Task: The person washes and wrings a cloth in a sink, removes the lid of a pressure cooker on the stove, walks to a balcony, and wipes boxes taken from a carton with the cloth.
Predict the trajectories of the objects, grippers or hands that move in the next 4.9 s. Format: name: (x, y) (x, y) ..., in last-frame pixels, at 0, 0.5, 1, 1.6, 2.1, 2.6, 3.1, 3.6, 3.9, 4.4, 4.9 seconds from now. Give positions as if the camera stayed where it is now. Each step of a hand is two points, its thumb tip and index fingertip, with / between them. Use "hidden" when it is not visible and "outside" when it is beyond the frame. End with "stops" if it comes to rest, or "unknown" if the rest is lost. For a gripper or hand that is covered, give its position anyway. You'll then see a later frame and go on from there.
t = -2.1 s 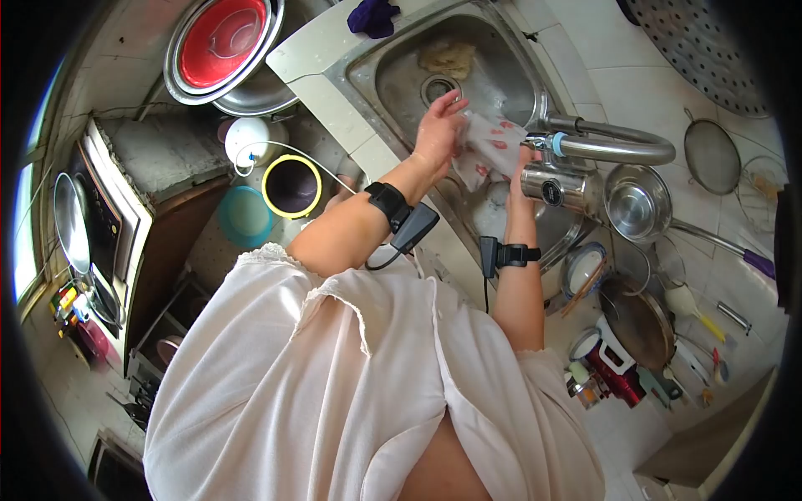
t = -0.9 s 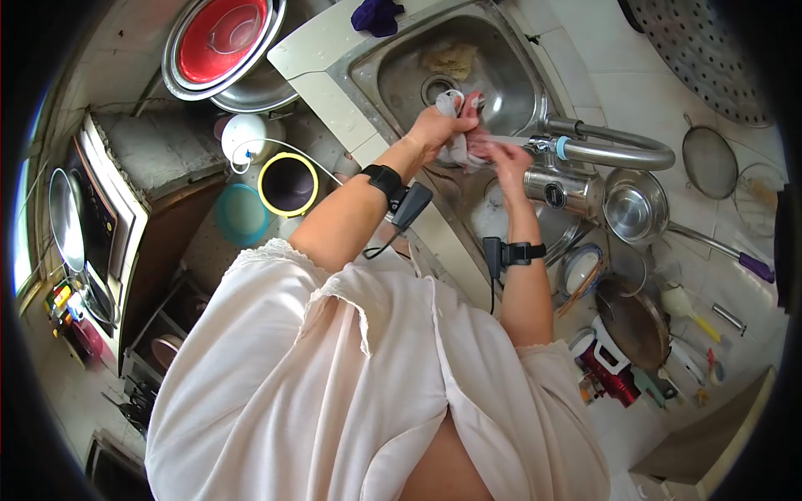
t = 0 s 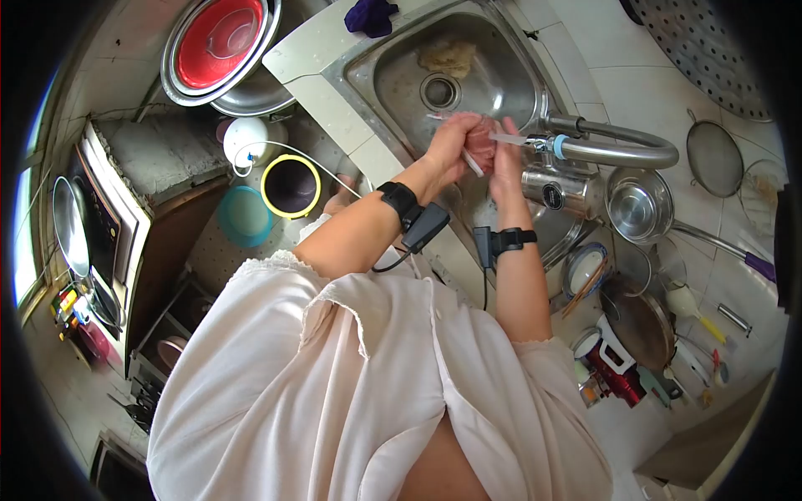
white cloth with red pattern: (480, 143) (457, 104) (480, 145) (476, 125) (495, 138) (481, 149) (424, 97) (401, 111) (459, 179) (506, 273) (463, 178)
left hand: (476, 116)/(480, 122) (447, 83)/(470, 93) (488, 116)/(489, 121) (477, 91)/(481, 108) (496, 107)/(499, 118) (497, 125)/(487, 119) (404, 82)/(410, 66) (409, 153)/(412, 136) (457, 214)/(470, 200) (488, 281)/(505, 279) (452, 197)/(456, 187)
right hand: (501, 123)/(500, 118) (448, 100)/(463, 104) (492, 113)/(475, 115) (491, 109)/(492, 110) (508, 119)/(495, 116) (504, 123)/(489, 126) (447, 106)/(447, 103) (438, 179)/(430, 161) (477, 235)/(481, 221) (509, 288)/(511, 282) (474, 196)/(477, 189)

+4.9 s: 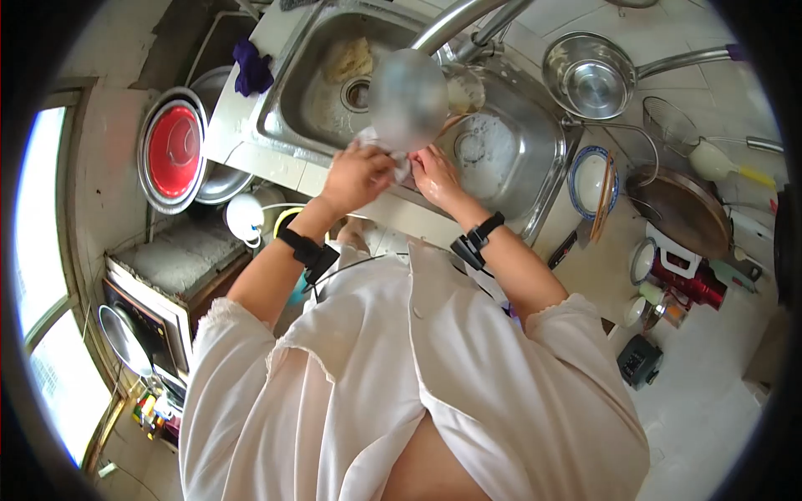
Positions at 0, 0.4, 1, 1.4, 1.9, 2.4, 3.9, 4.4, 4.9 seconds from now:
white cloth with red pattern: (391, 155) (397, 119) (445, 170) (460, 163) (448, 154) (455, 138) (436, 135) (452, 162) (431, 133)
steel gooseneck faucet with filter: (461, 15) (448, 25) (547, 82) (560, 72) stops
left hand: (386, 177)/(386, 166) (408, 107)/(399, 97) (464, 137)/(460, 137) (470, 137)/(465, 136) (442, 128)/(453, 137) (432, 122)/(445, 124) (379, 113)/(399, 110) (419, 135)/(438, 134) (409, 107)/(414, 100)
right hand: (414, 165)/(414, 157) (488, 70)/(453, 72) (565, 124)/(533, 117) (479, 135)/(461, 133) (455, 124)/(455, 122) (469, 116)/(466, 123) (513, 162)/(514, 158) (515, 175)/(514, 171) (472, 152)/(472, 144)

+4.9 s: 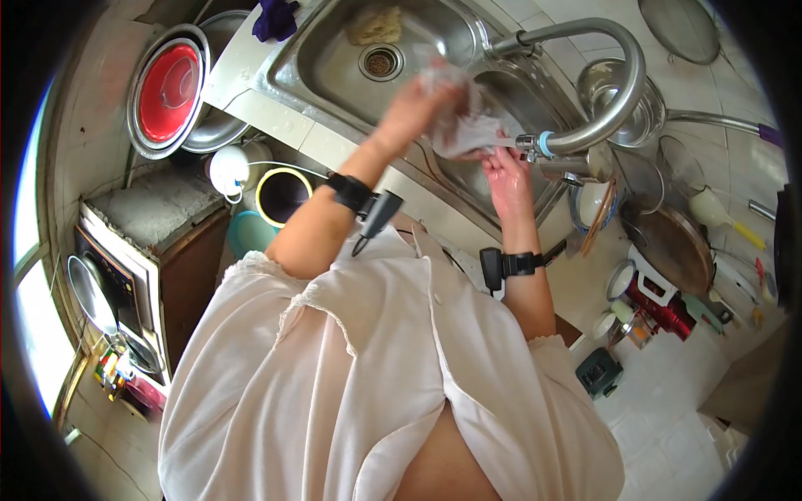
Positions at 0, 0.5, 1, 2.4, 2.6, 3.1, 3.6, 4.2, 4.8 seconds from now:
white cloth with red pattern: (461, 119) (413, 106) (403, 84) (471, 124) (477, 137) (458, 115) (457, 127) (454, 126) (458, 119)
left hand: (448, 88)/(451, 82) (339, 72)/(350, 61) (365, 57)/(389, 53) (466, 104)/(462, 93) (459, 118)/(455, 117) (452, 87)/(475, 86) (470, 111)/(483, 105) (437, 96)/(477, 98) (462, 101)/(461, 105)
right hand: (496, 147)/(497, 139) (529, 155)/(534, 152) (445, 131)/(436, 141) (511, 123)/(487, 109) (533, 142)/(515, 134) (468, 148)/(468, 136) (504, 132)/(503, 129) (484, 146)/(475, 146) (497, 110)/(492, 113)

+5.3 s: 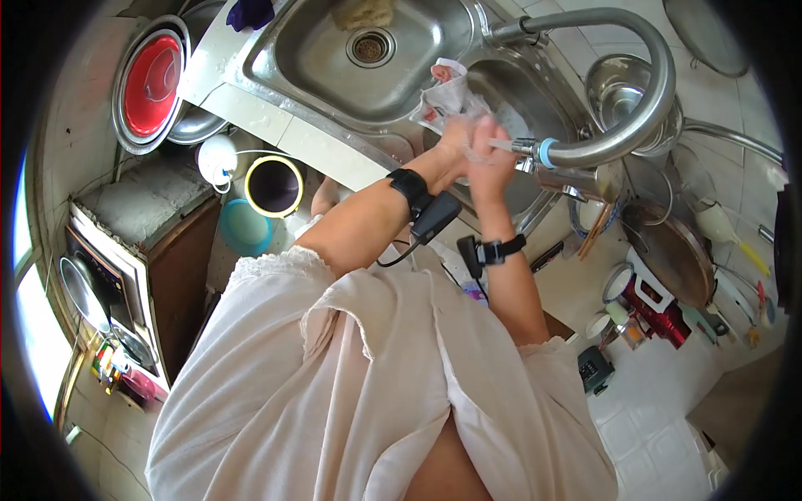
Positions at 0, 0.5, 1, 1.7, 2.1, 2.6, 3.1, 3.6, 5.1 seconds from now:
white cloth with red pattern: (451, 106) (474, 140) (462, 126) (474, 134) (481, 119) (489, 129) (454, 135) (483, 150) (453, 123)
left hand: (481, 106)/(490, 118) (475, 111)/(489, 120) (463, 111)/(475, 116) (482, 152)/(483, 145) (456, 166)/(465, 149) (452, 106)/(452, 114) (450, 118)/(457, 114) (466, 123)/(464, 116) (467, 167)/(485, 152)
right hand: (476, 119)/(478, 129) (490, 116)/(488, 112) (460, 114)/(462, 120) (497, 141)/(483, 143) (506, 115)/(493, 108) (532, 153)/(529, 142) (504, 127)/(478, 111) (523, 156)/(513, 150) (479, 136)/(464, 129)

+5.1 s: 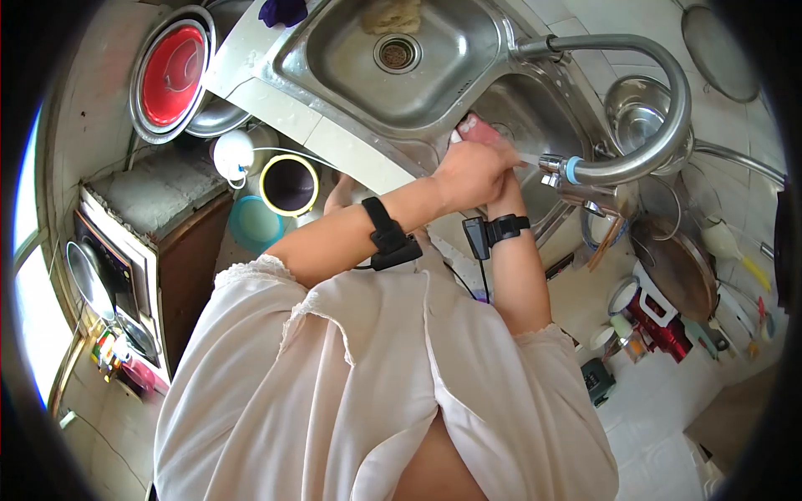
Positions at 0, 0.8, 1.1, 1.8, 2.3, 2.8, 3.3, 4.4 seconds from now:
white cloth with red pattern: (479, 134) (470, 123) (483, 150) (493, 145) (504, 130) (450, 116) (443, 112) (413, 36)
left hand: (493, 177)/(510, 164) (486, 119)/(497, 130) (495, 145)/(500, 151) (487, 142)/(488, 138) (511, 169)/(506, 146) (435, 75)/(467, 82) (424, 92)/(412, 78) (391, 17)/(407, 25)
right hand: (502, 148)/(488, 140) (490, 147)/(494, 129) (502, 135)/(488, 135) (511, 149)/(508, 142) (536, 135)/(520, 117) (482, 136)/(479, 124) (461, 101)/(475, 106) (402, 13)/(409, 12)

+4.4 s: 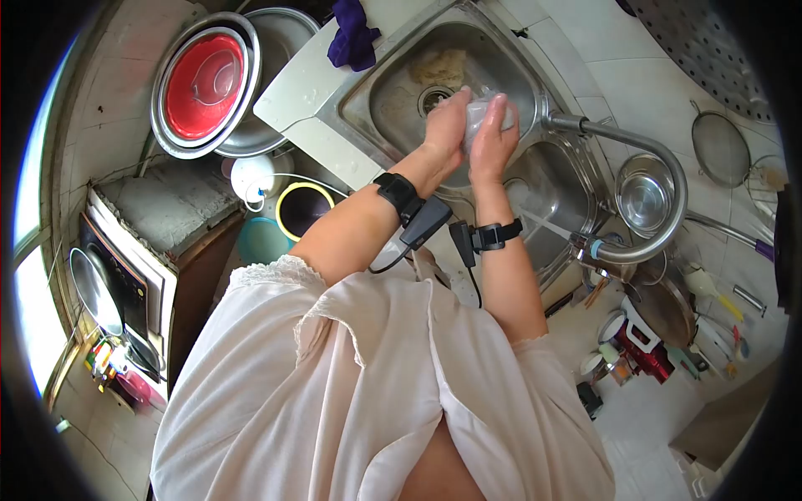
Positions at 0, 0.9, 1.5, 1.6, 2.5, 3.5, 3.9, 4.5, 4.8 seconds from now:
white cloth with red pattern: (486, 118) (456, 128) (452, 196) (471, 206) (559, 275) (517, 228) (513, 177) (524, 161) (579, 203)
left hand: (466, 92)/(478, 102) (430, 96)/(416, 99) (431, 114)/(435, 110) (468, 140)/(471, 134) (546, 228)/(546, 216) (492, 195)/(491, 182) (465, 177)/(466, 164) (496, 176)/(496, 165) (502, 185)/(503, 175)
right hand: (486, 99)/(487, 94) (489, 125)/(475, 115) (430, 222)/(434, 190) (448, 237)/(456, 207) (542, 303)/(549, 288) (500, 236)/(503, 232) (525, 160)/(517, 157) (519, 170)/(525, 158) (610, 218)/(605, 199)

